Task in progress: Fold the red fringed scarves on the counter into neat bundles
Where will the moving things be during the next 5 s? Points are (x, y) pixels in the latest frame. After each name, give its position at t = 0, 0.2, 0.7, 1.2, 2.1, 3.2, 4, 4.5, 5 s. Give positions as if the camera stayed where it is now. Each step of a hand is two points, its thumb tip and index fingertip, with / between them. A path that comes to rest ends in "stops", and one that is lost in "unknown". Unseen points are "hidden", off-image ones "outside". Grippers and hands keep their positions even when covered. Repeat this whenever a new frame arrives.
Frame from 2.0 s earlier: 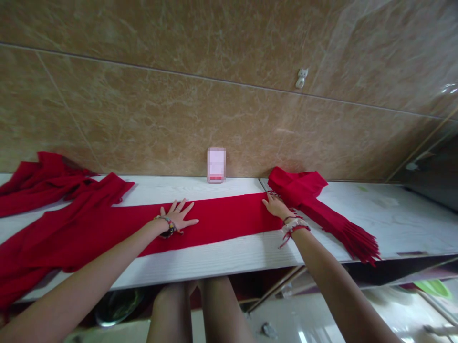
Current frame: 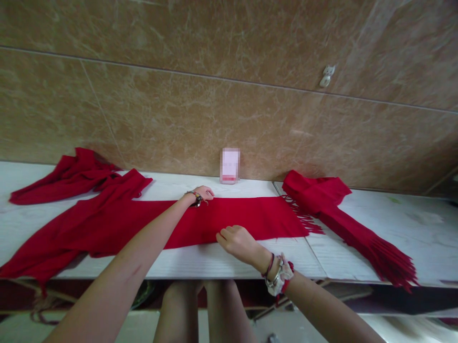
red fringed scarf: (195, 224) (196, 222) (211, 213) (249, 215) (252, 222) (222, 216) (213, 214) stops
left hand: (211, 200)/(213, 199) (214, 195)/(215, 194) (234, 177)/(235, 174) (269, 176)/(275, 174) (276, 194)/(278, 188) (263, 236)/(280, 234) (271, 218)/(264, 202) (264, 217)/(256, 200) (265, 217)/(257, 201)
right hand: (221, 238)/(221, 241) (224, 235)/(221, 235) (256, 221)/(247, 216) (305, 217)/(297, 215) (311, 226)/(297, 222) (302, 230)/(291, 228) (271, 204)/(268, 197) (286, 205)/(279, 196) unknown

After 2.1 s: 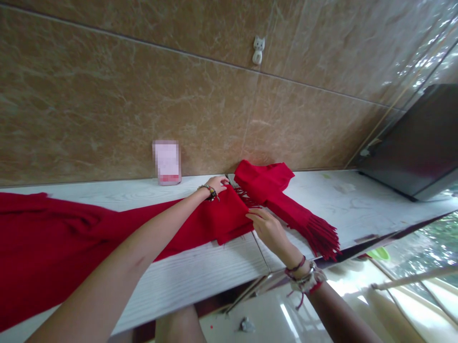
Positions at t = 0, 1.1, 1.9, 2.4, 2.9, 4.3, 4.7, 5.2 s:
red fringed scarf: (182, 234) (143, 234) (144, 229) (146, 229) stops
left hand: (226, 189)/(228, 182) (205, 244)/(226, 234) (219, 217)/(213, 200) (211, 218)/(205, 200) (212, 218)/(206, 200) unknown
right hand: (255, 220)/(243, 217) (247, 226)/(237, 226) (219, 202)/(217, 193) (235, 199)/(229, 191) unknown

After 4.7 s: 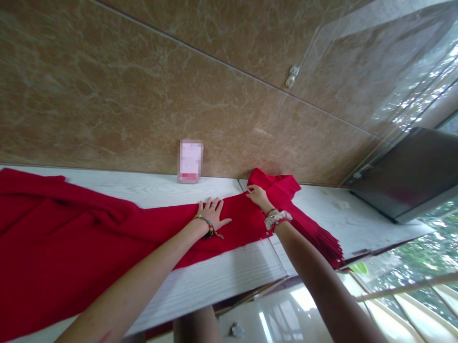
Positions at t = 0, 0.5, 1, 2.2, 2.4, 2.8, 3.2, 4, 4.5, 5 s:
left hand: (230, 219)/(222, 201) (231, 219)/(222, 202) (230, 219)/(222, 201) (230, 219)/(221, 202) (229, 219)/(222, 201) (229, 219)/(221, 201) (229, 219)/(222, 201) (230, 218)/(221, 202) (226, 220)/(219, 203) (168, 241)/(171, 218)
right hand: (247, 195)/(246, 189) (243, 200)/(237, 195) (246, 209)/(238, 204) (244, 225)/(242, 211) (247, 227)/(246, 214) (240, 213)/(239, 200) (245, 208)/(246, 199) (238, 204)/(235, 197) stops

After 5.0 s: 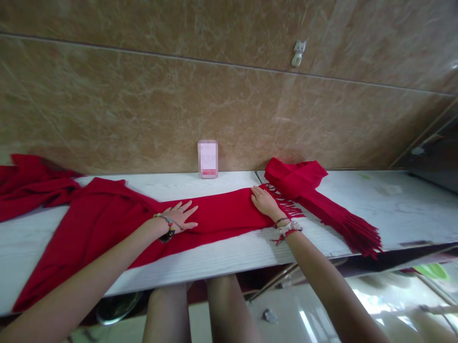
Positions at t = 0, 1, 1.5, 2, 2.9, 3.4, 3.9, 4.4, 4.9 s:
red fringed scarf: (175, 229) (165, 225) stops
left hand: (196, 224)/(197, 207) (136, 228)/(147, 230) (130, 247)/(144, 246) (128, 260)/(146, 260) (123, 264)/(139, 268) (150, 245)/(159, 245) (175, 245)/(176, 219) (179, 245)/(175, 219) (179, 244)/(176, 218)
right hand: (252, 196)/(250, 189) (212, 227)/(197, 227) (212, 235)/(199, 233) (212, 241)/(202, 241) (213, 245)/(206, 245) (211, 238)/(203, 237) (213, 234)/(205, 221) (189, 238)/(190, 216) (243, 218)/(241, 203)

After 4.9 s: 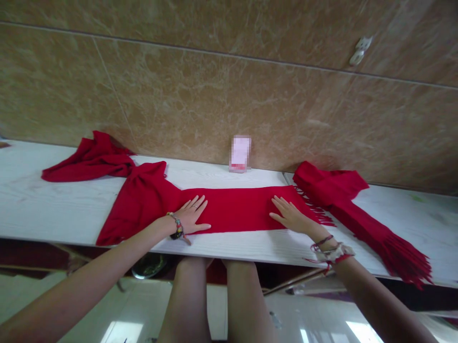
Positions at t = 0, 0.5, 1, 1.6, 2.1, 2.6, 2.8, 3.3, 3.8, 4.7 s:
red fringed scarf: (200, 209) (200, 209) (200, 209) (194, 211) (196, 207) (191, 205) (191, 207) (191, 207) (194, 203) (195, 201)
right hand: (269, 214)/(267, 200) (241, 204)/(242, 192) (266, 197)/(267, 189) (209, 207)/(208, 194) (212, 205)/(209, 195) (214, 203)/(211, 193) (214, 203)/(210, 194) (214, 203)/(211, 193) (216, 202)/(211, 198) (218, 202)/(213, 200)

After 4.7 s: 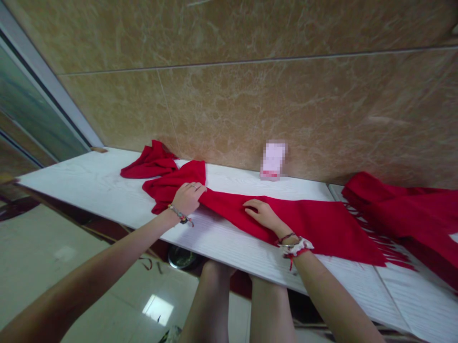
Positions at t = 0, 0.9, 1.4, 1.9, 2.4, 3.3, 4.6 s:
left hand: (194, 197)/(205, 193) (185, 214)/(190, 216) (192, 221)/(199, 223) (191, 220)/(201, 221) (205, 225)/(207, 226) (204, 222)/(209, 221) (207, 226)/(212, 225)
right hand: (246, 210)/(241, 207) (226, 229)/(222, 228) (224, 236)/(219, 232) (224, 231)/(224, 233) (224, 227)/(226, 231) (223, 230)/(219, 230) (226, 229)/(219, 229)

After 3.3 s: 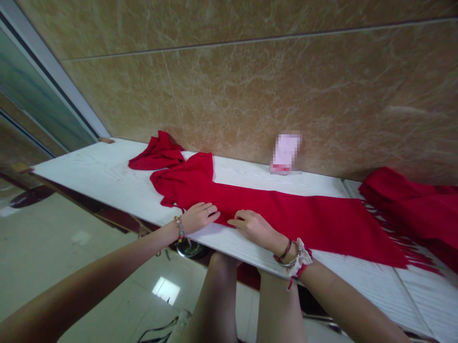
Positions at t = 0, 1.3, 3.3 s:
left hand: (213, 215)/(218, 214) (216, 220)/(222, 219) (244, 204)/(236, 187)
right hand: (233, 225)/(229, 224) (236, 224)/(229, 223) (342, 208)/(347, 201)

